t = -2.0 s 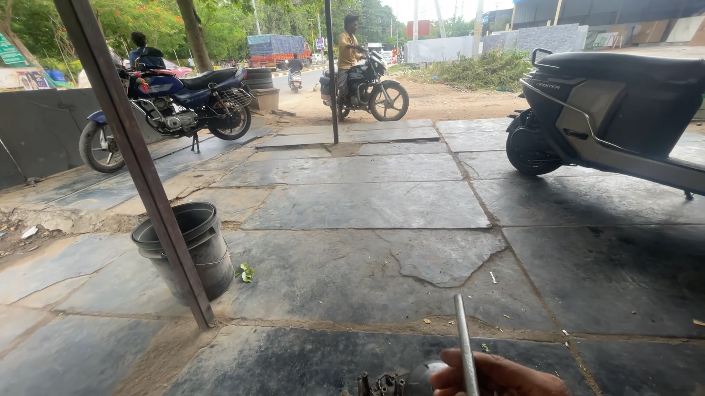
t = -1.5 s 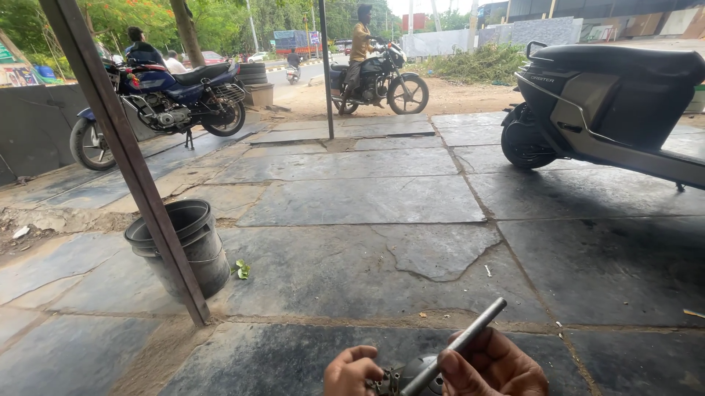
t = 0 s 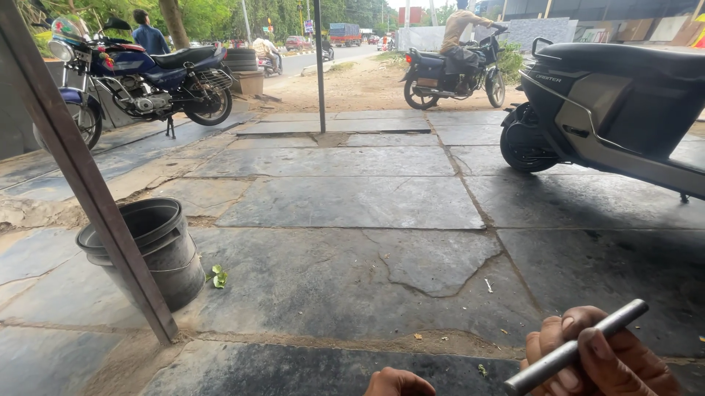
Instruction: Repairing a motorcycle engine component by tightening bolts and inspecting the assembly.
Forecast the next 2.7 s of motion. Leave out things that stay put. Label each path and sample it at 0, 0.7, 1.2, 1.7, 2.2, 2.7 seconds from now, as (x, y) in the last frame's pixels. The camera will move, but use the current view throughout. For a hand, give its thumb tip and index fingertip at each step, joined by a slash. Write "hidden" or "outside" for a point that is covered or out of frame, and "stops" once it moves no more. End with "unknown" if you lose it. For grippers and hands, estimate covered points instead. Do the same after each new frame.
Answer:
metal T-handle socket wrench: (575, 350) (590, 345) (516, 338) (472, 330) (445, 311) (449, 312)
right hand: (591, 335)/(565, 324) (609, 338)/(581, 327) (527, 333)/(510, 320) (483, 327)/(463, 313) (440, 352)/(432, 332) (439, 347)/(431, 325)

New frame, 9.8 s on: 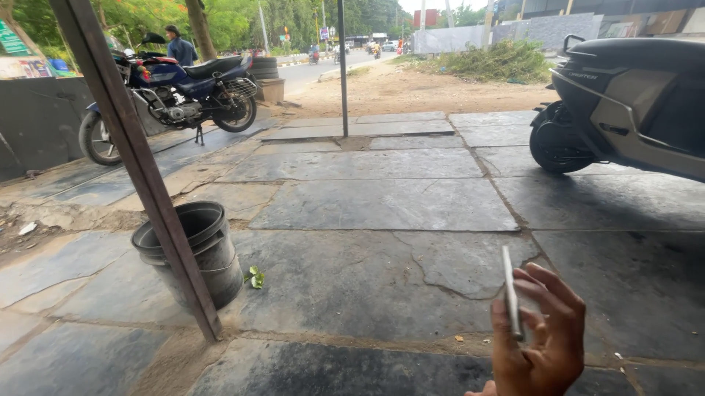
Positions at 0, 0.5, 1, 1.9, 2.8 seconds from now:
metal T-handle socket wrench: (512, 299) (482, 270) (503, 287) (478, 302) (474, 307)
right hand: (510, 302)/(514, 287) (480, 237)/(478, 246) (557, 275)/(530, 264) (522, 293)/(470, 298) (457, 282)/(468, 271)

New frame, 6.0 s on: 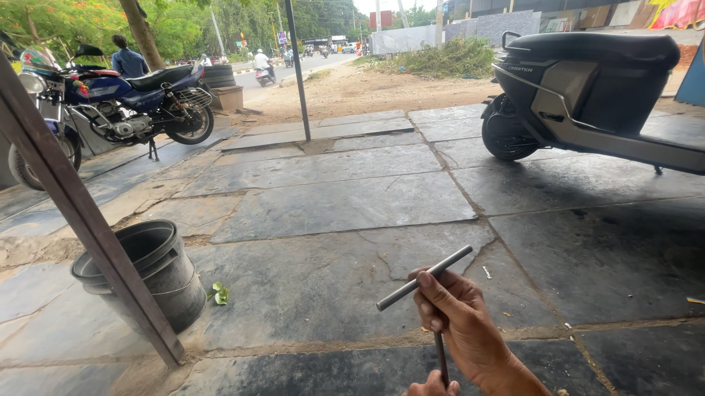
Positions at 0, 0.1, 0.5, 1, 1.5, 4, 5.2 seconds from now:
metal T-handle socket wrench: (428, 284) (438, 280) (444, 278) (449, 287) (440, 276) (446, 288) (437, 275)
right hand: (425, 278)/(410, 286) (429, 285)/(418, 291) (443, 275)/(437, 286) (465, 249)/(440, 281) (423, 285)/(429, 273) (439, 269)/(424, 294) (432, 266)/(423, 290)

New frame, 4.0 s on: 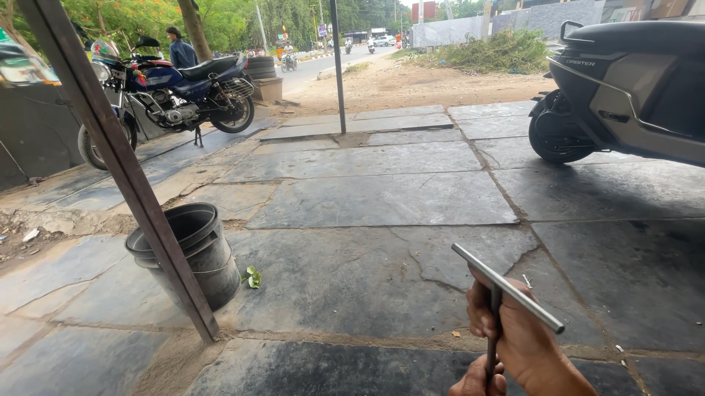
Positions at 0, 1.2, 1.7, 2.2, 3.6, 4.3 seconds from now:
metal T-handle socket wrench: (497, 293) (484, 278) (501, 280) (496, 282) (498, 287) (499, 280)
right hand: (490, 272)/(472, 298) (481, 268)/(469, 293) (512, 278)/(498, 279) (507, 277)/(482, 288) (497, 319)/(477, 292) (486, 315)/(481, 294)

